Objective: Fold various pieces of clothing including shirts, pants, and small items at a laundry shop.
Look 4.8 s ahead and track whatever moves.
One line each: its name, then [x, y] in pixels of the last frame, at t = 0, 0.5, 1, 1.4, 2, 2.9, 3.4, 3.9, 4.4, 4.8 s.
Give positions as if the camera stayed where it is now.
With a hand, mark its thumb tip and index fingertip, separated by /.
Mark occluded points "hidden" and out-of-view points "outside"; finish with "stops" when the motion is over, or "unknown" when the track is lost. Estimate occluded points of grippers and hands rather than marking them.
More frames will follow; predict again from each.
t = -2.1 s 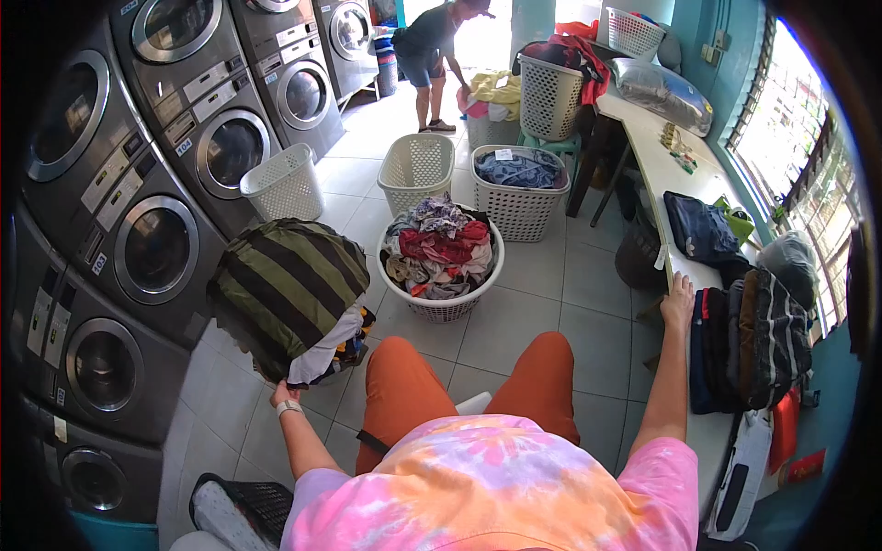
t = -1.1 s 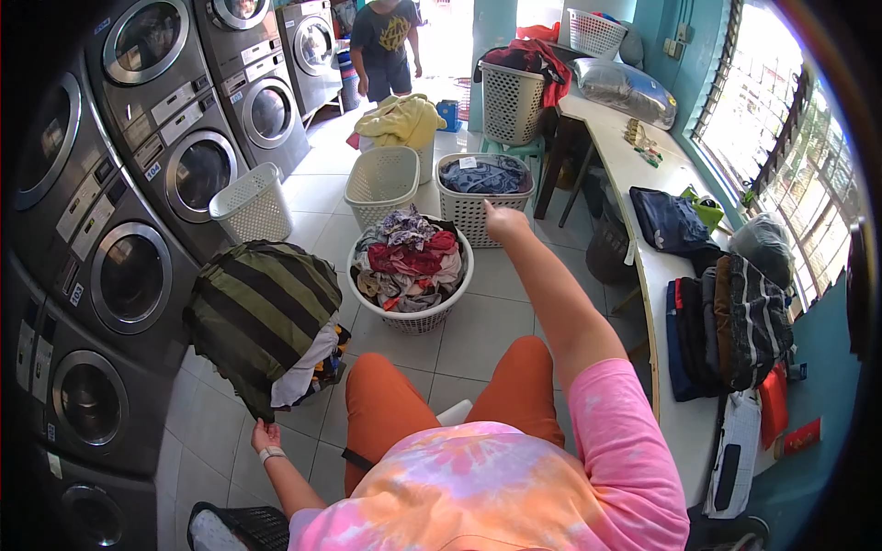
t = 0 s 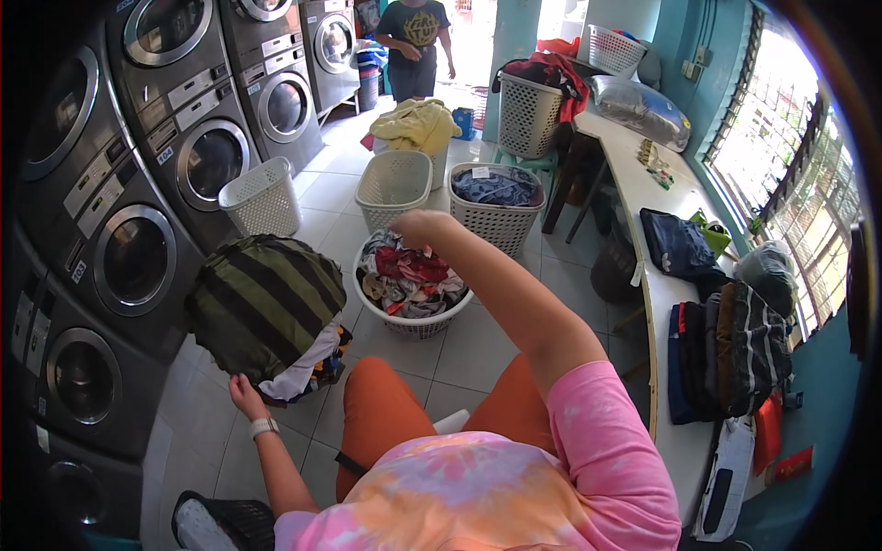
green and black striped tank top: [265, 306] [369, 332] [406, 392] [421, 400] [420, 392] [418, 396] [419, 394] [419, 394] [417, 397] [357, 387]
left hand: [240, 373]/[236, 371] [405, 404]/[414, 403] [366, 443]/[367, 407] [389, 411]/[367, 409] [386, 413]/[380, 418] [385, 413]/[380, 417] [385, 412]/[380, 417] [380, 448]/[361, 435] [380, 404]/[387, 409] [231, 412]/[250, 374]
right hand: [411, 242]/[396, 230] [381, 340]/[382, 317] [459, 380]/[455, 372] [475, 384]/[468, 378] [472, 375]/[469, 367] [464, 381]/[467, 372] [464, 377]/[466, 374] [472, 367]/[472, 364] [456, 389]/[468, 382] [486, 363]/[482, 355]

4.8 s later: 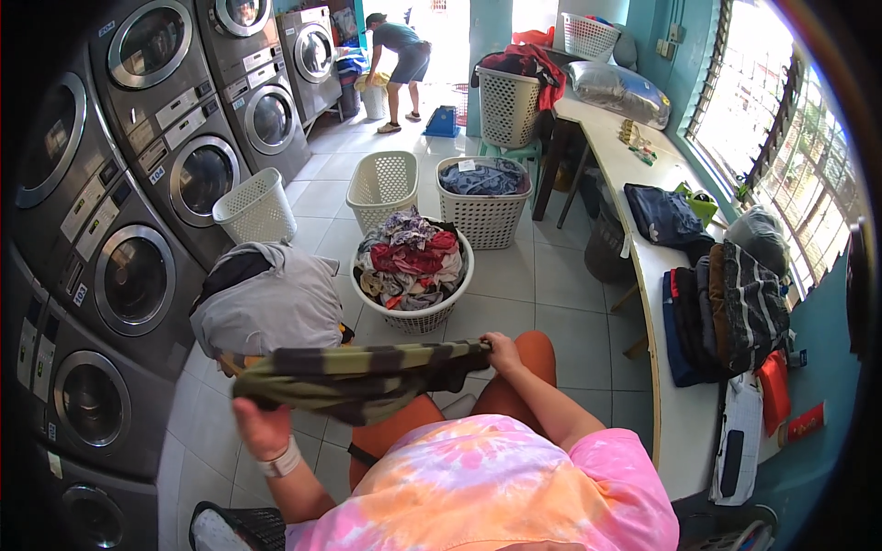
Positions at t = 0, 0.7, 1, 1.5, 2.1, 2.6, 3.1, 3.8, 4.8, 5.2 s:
green and black striped tank top: [361, 377] [365, 359] [375, 271] [363, 252] [390, 294] [443, 315] [421, 289] [401, 274] [442, 371] [427, 372]
left hand: [240, 407]/[256, 369] [219, 445]/[233, 409] [218, 426]/[231, 391] [170, 335]/[193, 299] [231, 287]/[252, 270] [334, 320]/[344, 310] [225, 265]/[234, 247] [190, 213]/[197, 201] [306, 419]/[305, 411] [305, 416]/[301, 406]
right hand: [486, 347]/[481, 339] [480, 230]/[486, 195] [512, 91]/[506, 75] [558, 99]/[551, 87] [540, 220]/[537, 244] [580, 238]/[578, 235] [618, 224]/[613, 223] [607, 184]/[600, 171] [597, 325]/[597, 324] [490, 381]/[486, 367]

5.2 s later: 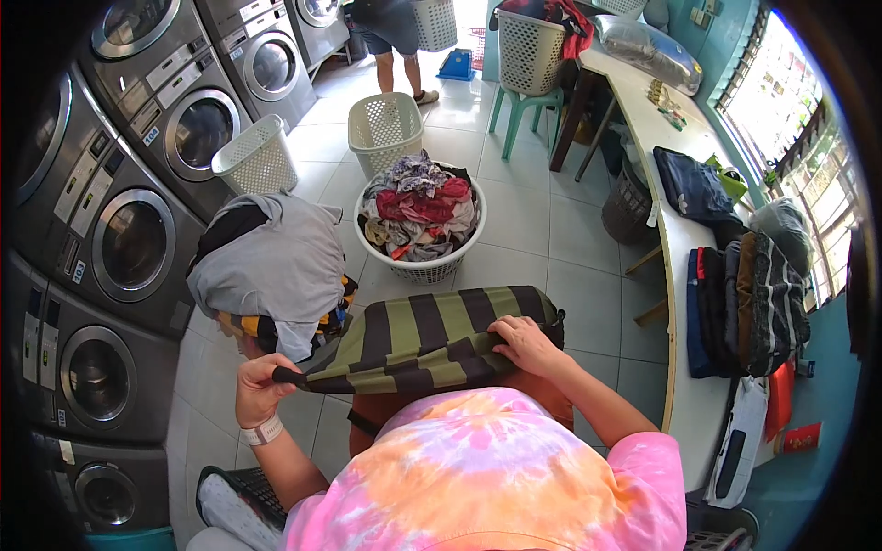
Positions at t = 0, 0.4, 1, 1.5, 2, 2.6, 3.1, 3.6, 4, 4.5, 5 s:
green and black striped tank top: [430, 339] [430, 336] [432, 339] [436, 337] [434, 337] [439, 334] [448, 321] [422, 323] [416, 315] [419, 209] [375, 174]
left hand: [298, 391]/[294, 379] [292, 387]/[289, 377] [285, 377]/[281, 368] [289, 379]/[286, 369] [286, 348]/[286, 337] [280, 347]/[280, 337] [262, 339]/[264, 325] [279, 329]/[279, 316] [274, 310]/[275, 306] [238, 124]/[244, 119] [178, 72]/[188, 63]
right hand: [497, 348]/[494, 332] [515, 338]/[506, 325] [517, 375]/[516, 370] [536, 378]/[538, 369] [512, 382]/[512, 377] [553, 363]/[548, 351] [590, 321]/[589, 322] [530, 313]/[531, 313] [522, 285]/[529, 295] [583, 165]/[583, 160] [574, 160]/[567, 145]

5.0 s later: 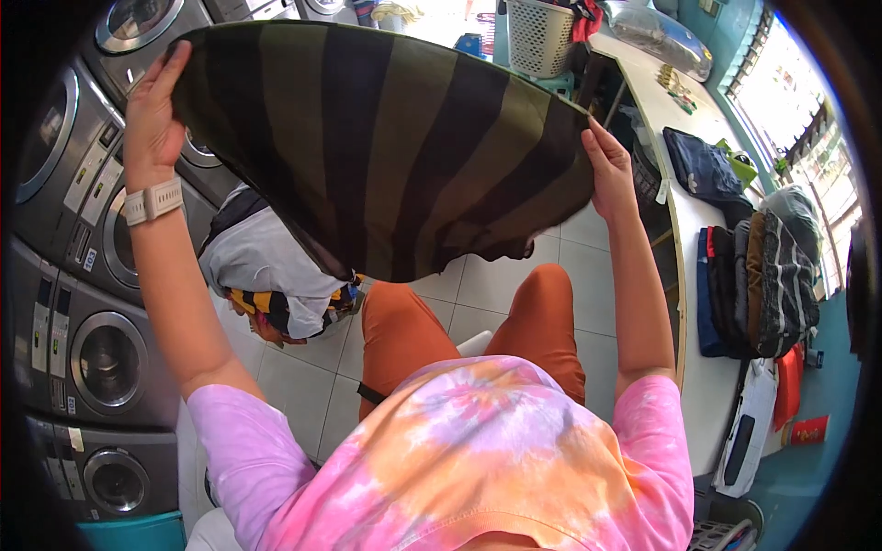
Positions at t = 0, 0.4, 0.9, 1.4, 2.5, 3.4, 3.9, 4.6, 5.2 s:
green and black striped tank top: [386, 145] [412, 170] [424, 266] [450, 313] [470, 318] [462, 328] [465, 324] [466, 323] [456, 319]
left hand: [190, 53]/[200, 45] [231, 76]/[238, 68] [244, 306]/[244, 289] [338, 315]/[345, 305] [348, 346]/[349, 328] [368, 277]/[379, 294] [372, 272]/[372, 265] [348, 351]/[351, 347] [349, 337]/[350, 331]
right hand: [583, 133]/[575, 120] [582, 93]/[584, 68] [608, 287]/[604, 270] [554, 292]/[551, 275] [593, 318]/[601, 312] [560, 265]/[546, 288] [590, 272]/[589, 275] [606, 290]/[607, 286] [547, 306]/[538, 295]

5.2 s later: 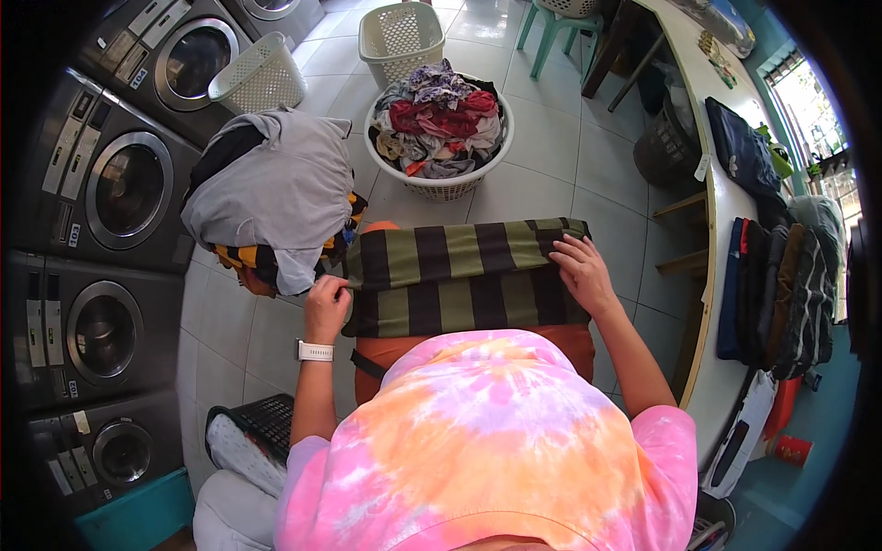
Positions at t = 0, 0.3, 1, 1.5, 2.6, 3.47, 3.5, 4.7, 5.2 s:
green and black striped tank top: [463, 277] [464, 276] [431, 253] [432, 271] [473, 263] [481, 265] [484, 265] [545, 265] [536, 246]
left hand: [344, 292]/[344, 285] [356, 290]/[347, 285] [273, 224]/[303, 219] [281, 245]/[291, 236] [348, 239]/[352, 240] [357, 232]/[361, 233] [366, 230]/[370, 229] [497, 242]/[502, 257] [518, 212]/[528, 221]
right hand: [564, 270]/[555, 257] [547, 287]/[548, 272] [501, 292]/[509, 250] [467, 306]/[464, 263] [484, 290]/[482, 261] [581, 233]/[590, 219] [585, 236]/[594, 223] [555, 245]/[572, 219] [560, 246]/[581, 234]

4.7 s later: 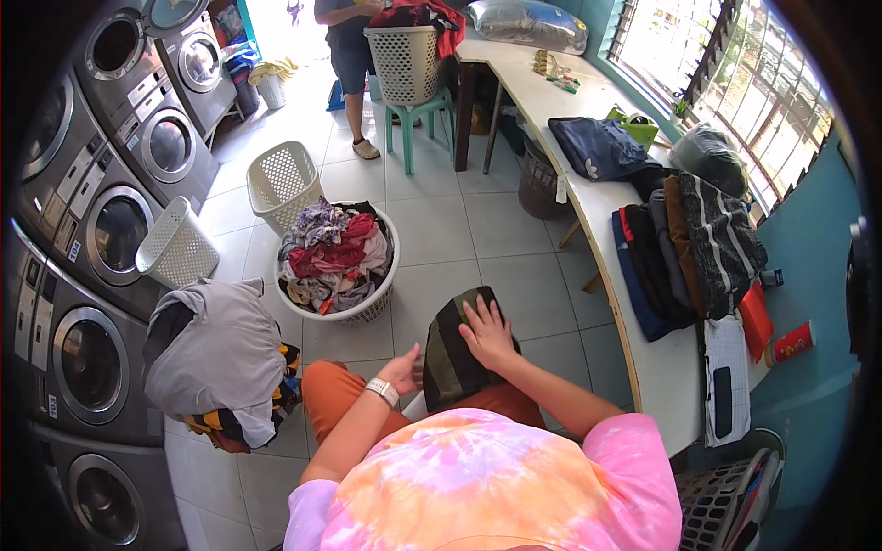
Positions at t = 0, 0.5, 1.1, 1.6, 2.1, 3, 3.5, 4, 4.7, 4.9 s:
green and black striped tank top: [462, 347] [447, 335] [466, 311] [473, 339] [476, 336] [525, 262] [608, 112] [602, 146] stops
left hand: [417, 344]/[428, 355] [415, 315]/[430, 318] [480, 355]/[491, 335] [467, 406]/[485, 399] [450, 391]/[463, 381] [365, 356]/[371, 355] [366, 363]/[372, 363] stops
right hand: [463, 327]/[468, 298] [470, 325]/[486, 305] [511, 285]/[475, 299] [498, 309]/[484, 321] [493, 310]/[481, 321] [533, 206]/[517, 225] [643, 131]/[629, 118] [635, 153]/[626, 157] [582, 151]/[589, 134] [581, 160]/[585, 147]

